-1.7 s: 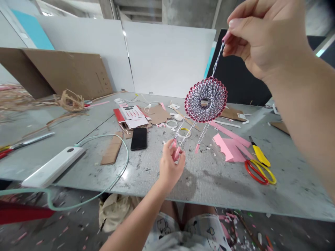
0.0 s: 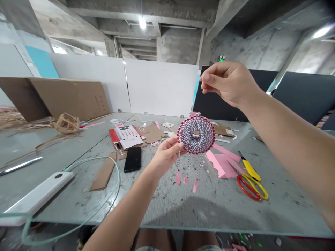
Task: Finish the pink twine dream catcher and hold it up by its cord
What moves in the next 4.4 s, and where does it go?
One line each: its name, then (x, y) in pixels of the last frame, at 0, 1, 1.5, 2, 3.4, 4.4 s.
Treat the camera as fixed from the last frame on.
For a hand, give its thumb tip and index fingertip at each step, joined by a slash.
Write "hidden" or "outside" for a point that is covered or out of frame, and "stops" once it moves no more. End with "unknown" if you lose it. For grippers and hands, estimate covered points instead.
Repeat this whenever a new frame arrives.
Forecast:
pink twine dream catcher: (196, 135) (215, 151) (208, 153) (204, 155) (186, 148) (194, 148)
left hand: (185, 144)/(186, 141) (200, 156)/(201, 152) (195, 157)/(196, 154) (192, 159)/(192, 157) (196, 110)/(197, 112) (199, 120)/(199, 124)
right hand: (200, 78)/(204, 81) (221, 131)/(216, 130) (229, 128)/(223, 126) (219, 126)/(222, 124) (198, 103)/(199, 100) (199, 107)/(205, 106)

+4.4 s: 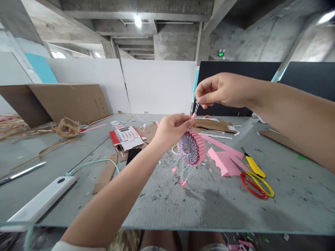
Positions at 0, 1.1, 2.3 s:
pink twine dream catcher: (192, 149) (193, 121) (220, 129)
left hand: (196, 119)/(197, 123) (186, 128)/(184, 119) (193, 144)/(194, 136)
right hand: (195, 105)/(201, 103) (198, 71)/(205, 72) (216, 118)/(226, 116)

